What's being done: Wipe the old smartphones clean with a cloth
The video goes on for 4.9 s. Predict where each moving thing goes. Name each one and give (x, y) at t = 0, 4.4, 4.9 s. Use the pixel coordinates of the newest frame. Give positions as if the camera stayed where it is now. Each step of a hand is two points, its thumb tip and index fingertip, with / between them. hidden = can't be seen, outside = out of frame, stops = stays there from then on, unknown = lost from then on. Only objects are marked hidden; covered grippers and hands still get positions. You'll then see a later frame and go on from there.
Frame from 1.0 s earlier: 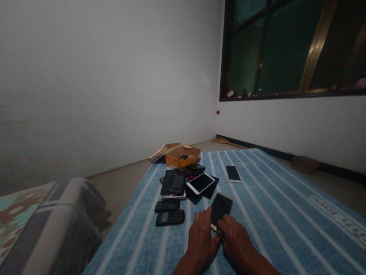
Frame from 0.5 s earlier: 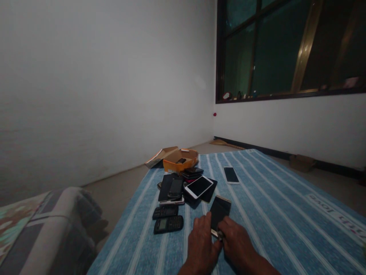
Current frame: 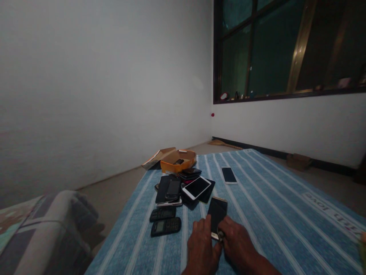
gold smartphone with black screen: (217, 217) (224, 220) (225, 220)
left hand: (215, 244)/(212, 217) (219, 207)/(216, 205) (219, 204)/(216, 204)

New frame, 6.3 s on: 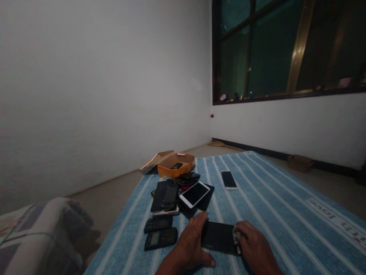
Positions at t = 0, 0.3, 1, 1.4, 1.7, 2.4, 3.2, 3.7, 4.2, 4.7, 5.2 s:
gold smartphone with black screen: (219, 238) (219, 237) (218, 235) (218, 236) (219, 235) (219, 234) (220, 234) (219, 234) (218, 232) (218, 230) (216, 227)
small crumpled grey cloth: (237, 235) (237, 234) (235, 230) (236, 232) (236, 228) (237, 232) (236, 224) (240, 234) (239, 237) (232, 218) (237, 225)
left hand: (213, 268)/(206, 214) (211, 262)/(207, 215) (210, 259)/(206, 215) (211, 258)/(208, 216) (211, 257)/(208, 216) (213, 256)/(208, 217) (212, 255)/(208, 216) (212, 254)/(208, 218) (212, 253)/(208, 219) (209, 249)/(208, 215) (207, 244)/(207, 214)
right hand: (242, 236)/(234, 239) (240, 232)/(235, 235) (238, 230)/(232, 231) (239, 232)/(231, 231) (238, 228)/(232, 228) (241, 231)/(234, 233) (238, 221)/(232, 222) (241, 230)/(237, 233) (241, 236)/(237, 239) (234, 216)/(229, 215) (237, 220)/(234, 221)

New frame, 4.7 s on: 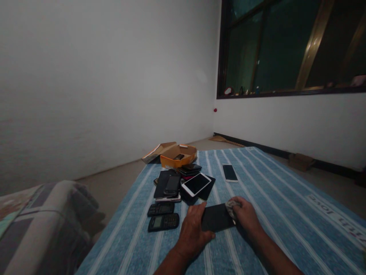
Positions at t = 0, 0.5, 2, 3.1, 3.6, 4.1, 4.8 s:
small crumpled grey cloth: (232, 208) (235, 214) (229, 227) (228, 220) (229, 221) (231, 224) (226, 222)
left hand: (208, 233)/(208, 203) (206, 229)/(207, 202) (209, 232)/(207, 205) (215, 239)/(213, 212) (216, 241)/(214, 211) (215, 245)/(213, 210) (216, 249)/(212, 209)
right hand: (233, 206)/(228, 205) (236, 209)/(233, 210) (235, 227)/(226, 228) (233, 227)/(223, 222) (233, 227)/(223, 224) (236, 227)/(226, 225) (229, 233)/(223, 238)

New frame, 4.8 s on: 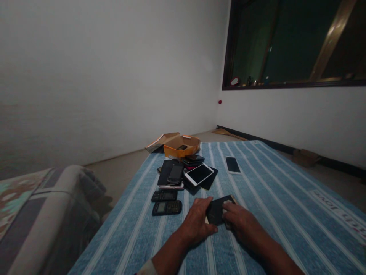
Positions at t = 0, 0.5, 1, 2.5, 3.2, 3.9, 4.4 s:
small crumpled grey cloth: (226, 210) (212, 213) (213, 212) (214, 211) (215, 210) (215, 211) (223, 218)
left hand: (215, 234)/(213, 198) (218, 239)/(215, 199) (218, 243)/(214, 198) stops
right hand: (229, 221)/(223, 225) (211, 226)/(210, 230) (213, 227)/(213, 232) (211, 229)/(212, 231) (213, 227)/(211, 229) (217, 228)/(213, 229) (229, 225)/(220, 225)

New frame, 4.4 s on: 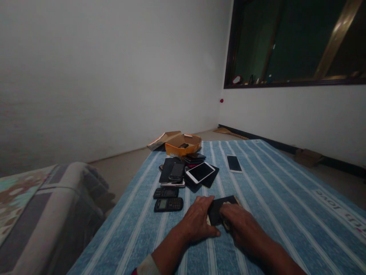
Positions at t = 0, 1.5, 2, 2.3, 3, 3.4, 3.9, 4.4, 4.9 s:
small crumpled grey cloth: (224, 215) (221, 222) (224, 212) (212, 214) (217, 223) (215, 222) (217, 215) (219, 214) (213, 214)
left hand: (220, 241)/(215, 197) (219, 237)/(217, 198) (220, 239)/(216, 199) (216, 232)/(216, 198) (217, 237)/(215, 198) (219, 237)/(216, 197) (215, 230)/(215, 198) (215, 233)/(215, 199) (214, 230)/(215, 198)
right hand: (230, 222)/(221, 222) (225, 222)/(217, 221) (224, 219)/(222, 223) (213, 222)/(210, 224) (216, 223)/(215, 225) (219, 227)/(216, 228) (219, 227)/(216, 229) (220, 221)/(218, 221) (216, 223)/(211, 221)

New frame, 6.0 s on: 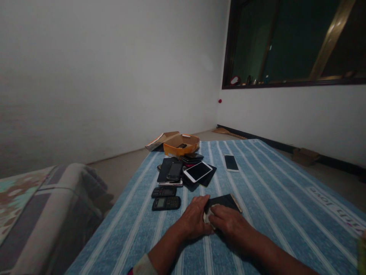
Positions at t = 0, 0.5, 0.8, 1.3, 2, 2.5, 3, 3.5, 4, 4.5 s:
small crumpled grey cloth: (210, 216) (211, 216) (211, 214) (214, 214) (221, 211) (211, 212) (221, 212) (212, 212) (209, 213) (208, 214)
left hand: (213, 234)/(210, 197) (212, 227)/(212, 198) (208, 226)/(212, 199) (208, 227)/(211, 197) (211, 231)/(212, 199) (209, 230)/(213, 199) (215, 236)/(214, 201) (214, 233)/(213, 208) (211, 232)/(213, 205) (205, 231)/(213, 208)
right hand: (214, 226)/(211, 226) (218, 229)/(213, 229) (215, 221)/(209, 221) (218, 220)/(213, 221) (224, 219)/(218, 216) (211, 224)/(207, 225) (223, 219)/(218, 220) (211, 223)/(211, 226) (209, 223)/(209, 226) (207, 223)/(207, 226)

